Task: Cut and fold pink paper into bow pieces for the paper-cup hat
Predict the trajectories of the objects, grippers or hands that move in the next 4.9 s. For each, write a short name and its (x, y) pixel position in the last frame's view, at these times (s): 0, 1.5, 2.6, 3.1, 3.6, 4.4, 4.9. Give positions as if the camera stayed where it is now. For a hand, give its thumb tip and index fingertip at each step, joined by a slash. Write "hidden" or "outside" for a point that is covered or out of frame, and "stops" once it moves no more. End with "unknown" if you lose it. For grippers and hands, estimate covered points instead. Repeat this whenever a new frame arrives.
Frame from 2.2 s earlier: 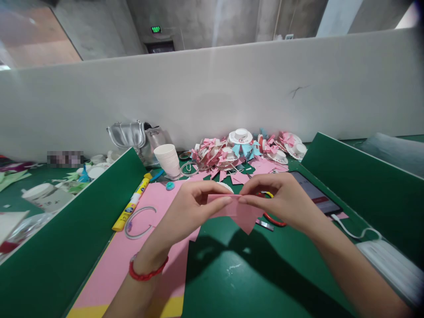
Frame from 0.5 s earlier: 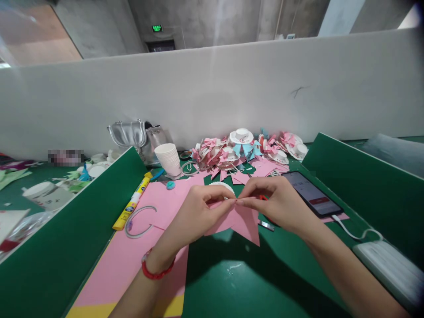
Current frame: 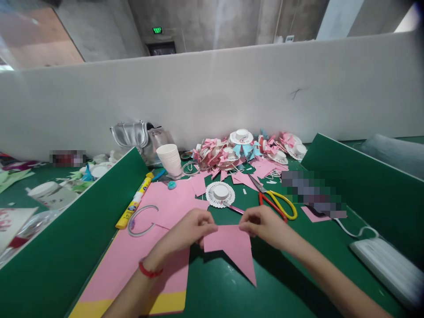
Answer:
folded pink paper piece: (232, 245) (234, 256) (230, 240) (235, 234) (229, 226) (236, 251) (229, 240)
left hand: (218, 225)/(213, 234) (215, 247)/(219, 232) (213, 234)/(215, 247) (224, 234)/(226, 241) (216, 245)/(226, 246) (230, 243)/(231, 236) (221, 232)/(219, 239)
right hand: (241, 223)/(242, 230) (236, 245)/(235, 239) (254, 219)/(252, 219) (243, 227)/(244, 231) (244, 220)/(241, 223) (242, 233)/(249, 249) (250, 235)/(254, 246)

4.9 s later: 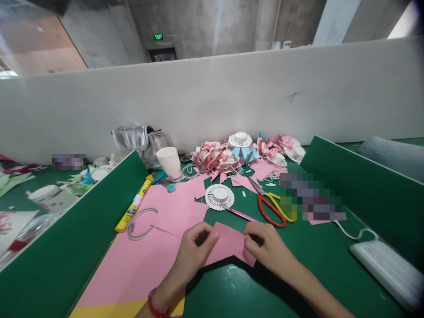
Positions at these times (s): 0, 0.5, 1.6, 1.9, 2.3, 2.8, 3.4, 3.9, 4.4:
folded pink paper piece: (228, 243) (219, 232) (229, 252) (227, 257) (210, 237) (223, 237) (226, 220) (230, 218) (232, 228)
left hand: (220, 235)/(219, 242) (215, 229)/(215, 234) (207, 238)/(207, 241) (224, 239)/(227, 246) (204, 224)/(205, 230) (226, 241)/(217, 225) (223, 238)/(211, 223) (223, 237)/(217, 225) (223, 245)/(225, 235)
right hand: (249, 238)/(253, 250) (254, 229)/(255, 238) (250, 242)/(248, 244) (245, 246)/(245, 248) (250, 231)/(250, 234) (246, 223)/(252, 240) (247, 220)/(250, 228) (249, 228)/(254, 233) (242, 243)/(246, 251)

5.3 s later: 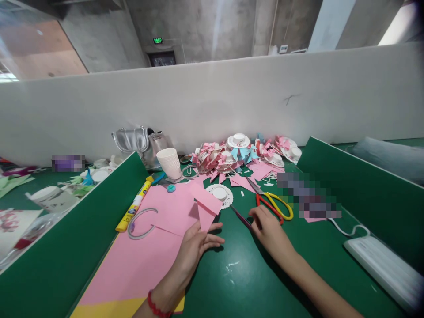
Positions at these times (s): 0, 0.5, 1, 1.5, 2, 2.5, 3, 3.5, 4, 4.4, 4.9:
folded pink paper piece: (206, 209) (226, 240) (235, 244) (234, 243) (235, 242) (229, 257) (227, 243) (222, 240) (222, 239) (222, 240) (226, 243)
pink craft knife: (246, 223) (245, 226) (249, 226) (257, 217) (259, 223) (251, 247) (253, 238) (257, 241) (258, 241) (260, 239) (261, 243)
left hand: (211, 227)/(211, 226) (225, 262)/(219, 274) (231, 234)/(235, 237) (236, 231)/(235, 236) (232, 229)/(238, 232) (227, 242)/(236, 241) (233, 257)/(239, 246) (246, 275)/(247, 247) (248, 277)/(246, 247) (244, 275)/(246, 247) (253, 291)/(252, 254)
right hand: (256, 220)/(249, 219) (248, 228)/(248, 229) (250, 228)/(250, 228) (254, 219)/(259, 218) (260, 230)/(262, 229) (253, 252)/(255, 250) (255, 240)/(257, 241) (255, 242)/(256, 246) (260, 242)/(261, 247) (258, 240)/(260, 245) (263, 245)/(260, 248)

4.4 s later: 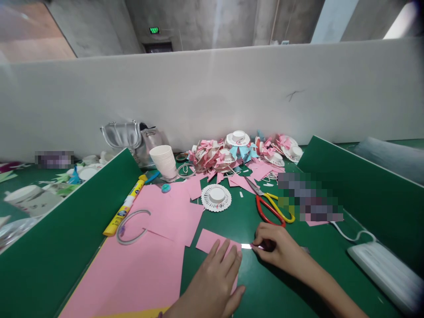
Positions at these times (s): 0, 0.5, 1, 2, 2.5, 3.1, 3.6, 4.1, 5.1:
folded pink paper piece: (219, 247) (223, 250) (223, 250) (228, 257) (229, 255) (230, 254) (229, 252) (227, 254) (224, 255)
pink craft knife: (260, 247) (261, 251) (260, 249) (257, 245) (256, 243) (257, 243) (249, 241) (245, 241) (240, 238)
left hand: (242, 288)/(244, 255) (251, 306)/(251, 263) (252, 309)/(251, 263) (240, 299)/(242, 254) (246, 303)/(238, 258) (247, 303)/(238, 258) (247, 304)/(238, 258) (245, 307)/(239, 257) (238, 313)/(236, 259)
right hand: (258, 247)/(260, 253) (262, 252)/(260, 256) (258, 250)/(257, 255) (245, 244)/(245, 250) (247, 243)/(242, 247) (248, 242)/(244, 247) (241, 241)/(236, 246) (237, 240)/(232, 243) (231, 238)/(226, 241)

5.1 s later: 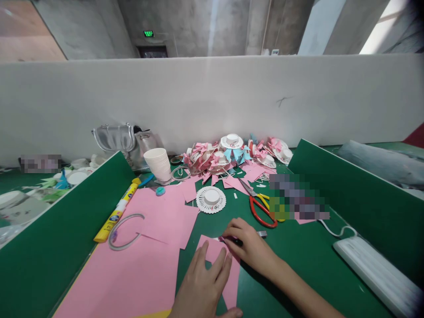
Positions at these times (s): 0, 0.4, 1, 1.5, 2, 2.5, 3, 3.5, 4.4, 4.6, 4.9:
folded pink paper piece: (220, 256) (219, 256) (219, 256) (220, 259) (221, 260) (225, 263) (221, 262) (216, 240) (218, 231) (219, 237) (221, 239)
pink craft knife: (235, 238) (233, 239) (233, 238) (233, 237) (228, 236) (228, 223) (233, 225) stops
small pink paper strip: hidden hidden hidden hidden hidden hidden hidden (227, 220) (244, 182) stops
left hand: (233, 313)/(232, 259) (235, 313)/(231, 259) (234, 311)/(232, 259) (230, 308)/(231, 257) (231, 311)/(231, 260) (228, 292)/(224, 251) (220, 273)/(206, 229) (217, 235)/(220, 240) (229, 245)/(208, 213) (232, 246)/(213, 213) (237, 253)/(235, 235)
right hand: (226, 239)/(221, 242) (225, 238)/(221, 242) (225, 237)/(219, 241) (224, 236)/(219, 240) (218, 234)/(214, 238) (227, 230)/(220, 226) (230, 266)/(230, 252) (230, 223)/(240, 236) (228, 236)/(233, 245) (226, 241)/(232, 250) (226, 248)/(236, 252)

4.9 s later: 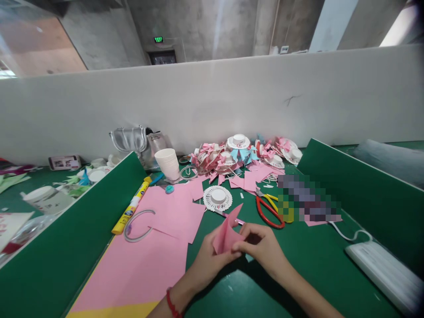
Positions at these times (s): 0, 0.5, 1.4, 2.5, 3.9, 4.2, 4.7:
folded pink paper piece: (227, 235) (222, 229) (231, 220) (226, 239) stops
left hand: (242, 248)/(240, 232) (220, 226)/(221, 224) (224, 234)/(225, 232) (235, 240)/(232, 232) (237, 243)/(236, 238) (237, 243)/(236, 239) (233, 237)/(233, 239)
right hand: (231, 244)/(241, 248) (244, 226)/(246, 225) (239, 229)/(238, 232) stops

